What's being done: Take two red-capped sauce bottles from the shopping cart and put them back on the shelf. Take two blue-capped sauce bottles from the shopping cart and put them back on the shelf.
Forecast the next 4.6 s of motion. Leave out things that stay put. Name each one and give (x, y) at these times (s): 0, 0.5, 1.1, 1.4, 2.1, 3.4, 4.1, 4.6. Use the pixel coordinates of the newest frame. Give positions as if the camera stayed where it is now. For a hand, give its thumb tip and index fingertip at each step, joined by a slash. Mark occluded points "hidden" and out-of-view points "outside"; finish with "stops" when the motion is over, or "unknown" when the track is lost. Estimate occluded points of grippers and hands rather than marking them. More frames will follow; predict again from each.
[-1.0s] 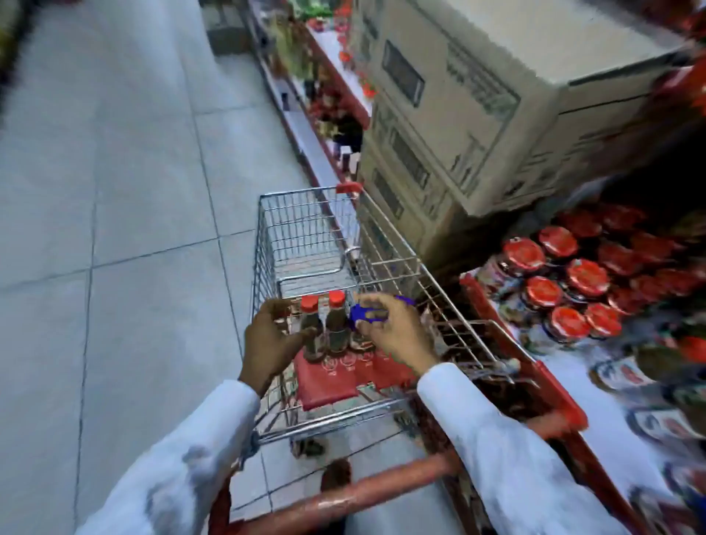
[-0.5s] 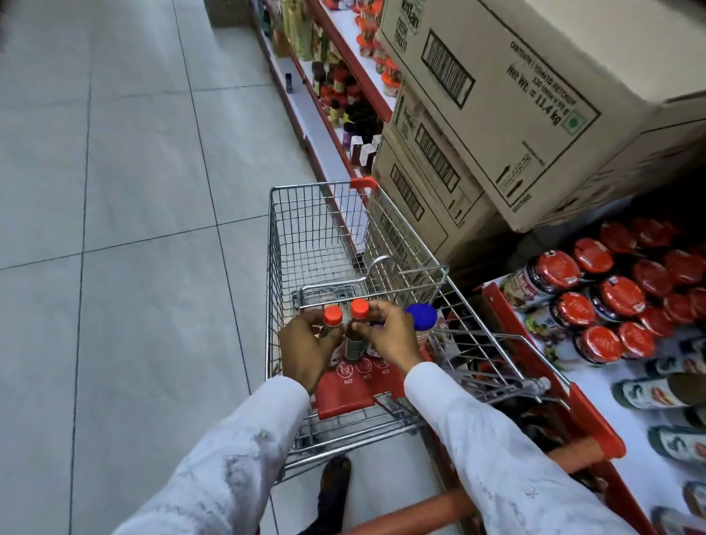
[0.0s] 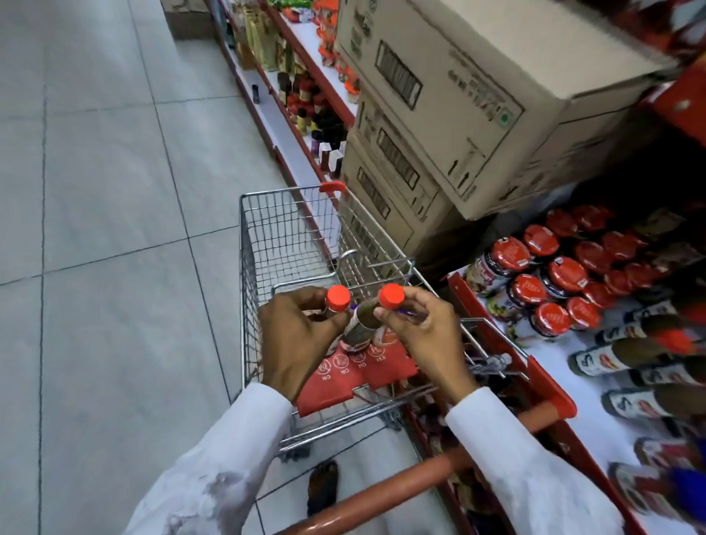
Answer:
red-capped green sauce bottle: (334, 318) (552, 343) (610, 376) (607, 376) (601, 372) stops
red-capped green sauce bottle: (370, 320) (640, 367) (677, 428) (660, 426) (656, 422) stops
blue-capped jar of dark sauce: (357, 326) (357, 326) (357, 326) (357, 326) (357, 326) (413, 320) outside outside
blue-capped jar of orange sauce: (394, 321) (394, 321) (394, 321) (394, 321) (394, 321) (491, 328) outside outside
left hand: (351, 314)/(343, 301) (603, 348)/(593, 329) (652, 380)/(651, 375) (664, 392)/(647, 364) (400, 353)/(389, 333) (439, 342)/(413, 312) outside outside
right hand: (378, 314)/(385, 294) (674, 363)/(691, 343) (702, 426)/outside (685, 425)/outside (480, 357)/(486, 333) (477, 348)/(502, 314) outside outside

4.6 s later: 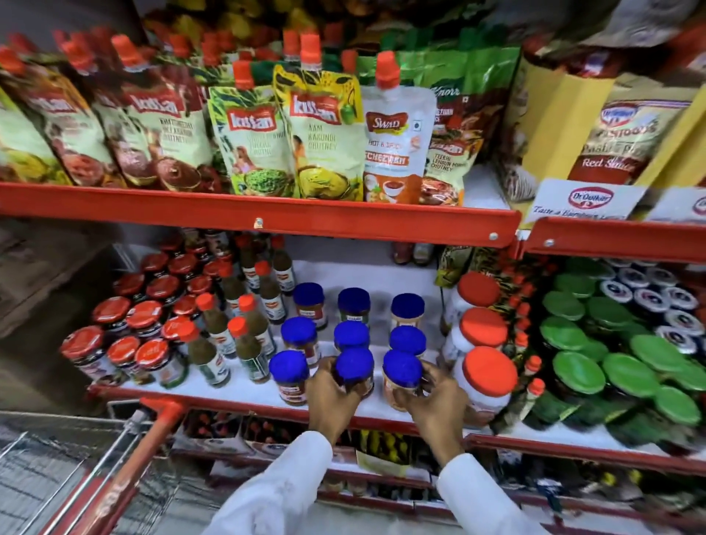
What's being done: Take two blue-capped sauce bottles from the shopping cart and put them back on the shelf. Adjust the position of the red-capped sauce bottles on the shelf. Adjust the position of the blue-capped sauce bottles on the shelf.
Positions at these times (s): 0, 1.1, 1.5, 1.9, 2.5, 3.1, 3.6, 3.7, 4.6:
red-capped green sauce bottle: (249, 351) (249, 351) (245, 353) (243, 364) (240, 367) (239, 355) (232, 359) (234, 359) (239, 361)
left hand: (368, 385)/(351, 370) (195, 357)/(170, 349) (204, 345)/(195, 339) (203, 349)/(203, 337) (206, 350)/(199, 339) (198, 345)/(193, 334) (203, 344)/(200, 331) (203, 345)/(200, 331) (232, 354)/(236, 338)
right hand: (397, 393)/(402, 364) (229, 348)/(252, 324) (224, 342)/(237, 334) (227, 355)/(235, 337) (219, 359)/(238, 346) (228, 352)/(234, 332) (226, 355)/(228, 338) (228, 356)/(230, 339) (340, 374)/(343, 348)

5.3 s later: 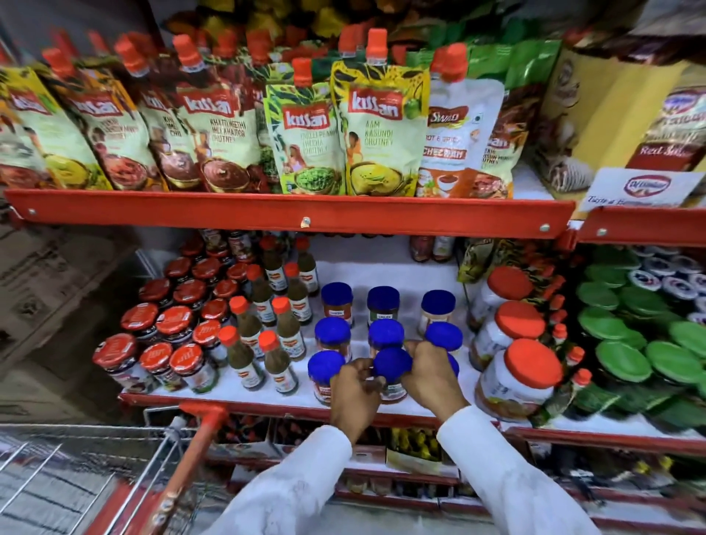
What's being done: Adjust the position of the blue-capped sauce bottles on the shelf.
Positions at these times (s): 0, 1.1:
left hand: (378, 378)/(379, 367) (408, 364)/(409, 336)
right hand: (411, 369)/(401, 367) (458, 401)/(467, 369)

